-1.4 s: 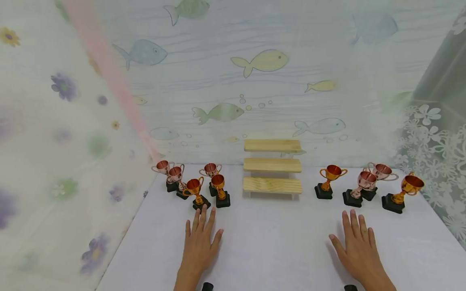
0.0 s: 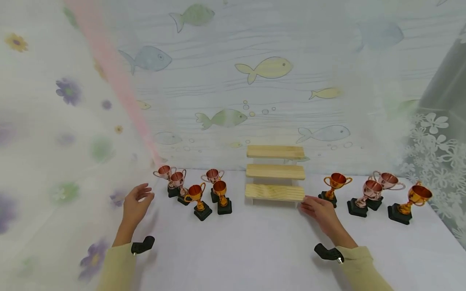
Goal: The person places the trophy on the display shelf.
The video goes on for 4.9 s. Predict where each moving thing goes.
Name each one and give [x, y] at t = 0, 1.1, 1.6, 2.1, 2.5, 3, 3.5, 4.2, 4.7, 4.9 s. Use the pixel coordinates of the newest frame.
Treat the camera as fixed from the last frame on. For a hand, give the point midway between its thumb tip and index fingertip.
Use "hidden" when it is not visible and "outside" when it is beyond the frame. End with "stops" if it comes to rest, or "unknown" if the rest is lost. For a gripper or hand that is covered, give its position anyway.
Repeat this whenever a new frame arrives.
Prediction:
rose-gold trophy with black base: [169, 180] [168, 181] [161, 182] [144, 189] [147, 177] [206, 166] [262, 161] [292, 141] [297, 138] [298, 137]
left hand: [150, 188] [163, 172] [155, 173] [136, 180] [138, 169] [200, 158] [260, 149] [292, 131] [299, 125] [300, 125]

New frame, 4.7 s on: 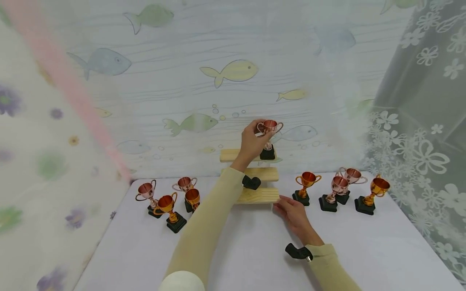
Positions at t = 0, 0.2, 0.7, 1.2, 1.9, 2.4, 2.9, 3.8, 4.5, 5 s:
rose-gold trophy with black base: [151, 200] [151, 200] [151, 200] [151, 200] [151, 200] [151, 200] [151, 200] [150, 199] [150, 199] [132, 177]
left hand: [269, 127] [270, 126] [270, 126] [257, 126] [230, 133] [166, 149] [128, 177] [145, 190] [144, 190] [124, 169]

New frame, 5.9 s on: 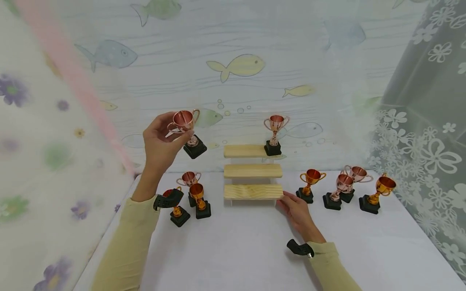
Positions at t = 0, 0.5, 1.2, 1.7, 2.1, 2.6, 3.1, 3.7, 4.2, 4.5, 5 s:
rose-gold trophy with black base: [190, 134] [234, 132] [254, 136] stops
gold trophy with black base: [175, 209] [175, 209] [175, 209] [175, 209] [175, 209] [175, 209] [175, 209] [175, 209] [175, 215] [176, 216] [174, 221]
left hand: [185, 124] [232, 121] [253, 125] [252, 123] [251, 126] [237, 131] [174, 150] [166, 198] [172, 203] [171, 205] [165, 208]

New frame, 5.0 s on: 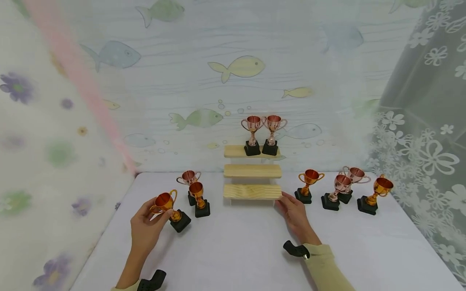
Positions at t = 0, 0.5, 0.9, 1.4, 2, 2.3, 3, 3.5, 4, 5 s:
gold trophy with black base: [173, 213] [177, 198] [194, 172] [221, 140] [231, 137] stops
left hand: [165, 203] [167, 191] [186, 165] [219, 131] [230, 127] [230, 126] [229, 127] [212, 133] [186, 181] [195, 192]

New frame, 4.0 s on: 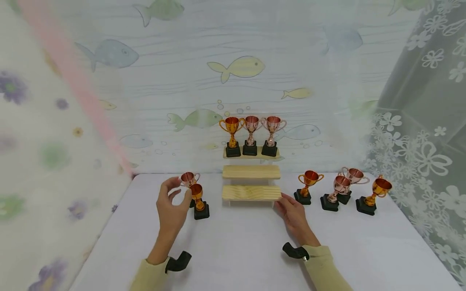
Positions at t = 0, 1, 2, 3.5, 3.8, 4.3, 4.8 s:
gold trophy with black base: [199, 201] [199, 203] [207, 200] [232, 159] stops
left hand: [184, 183] [194, 194] [203, 189] [229, 147] stops

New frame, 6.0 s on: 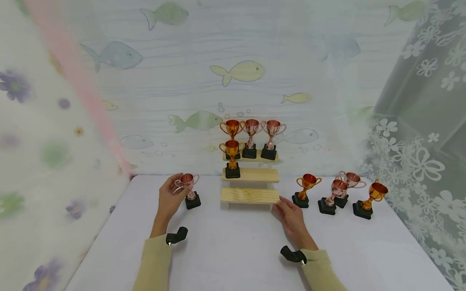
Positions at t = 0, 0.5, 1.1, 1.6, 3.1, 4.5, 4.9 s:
rose-gold trophy with black base: [190, 191] [190, 191] [190, 190] [200, 182] [232, 181] stops
left hand: [185, 181] [185, 182] [185, 180] [195, 172] [229, 169] [222, 201] [222, 200]

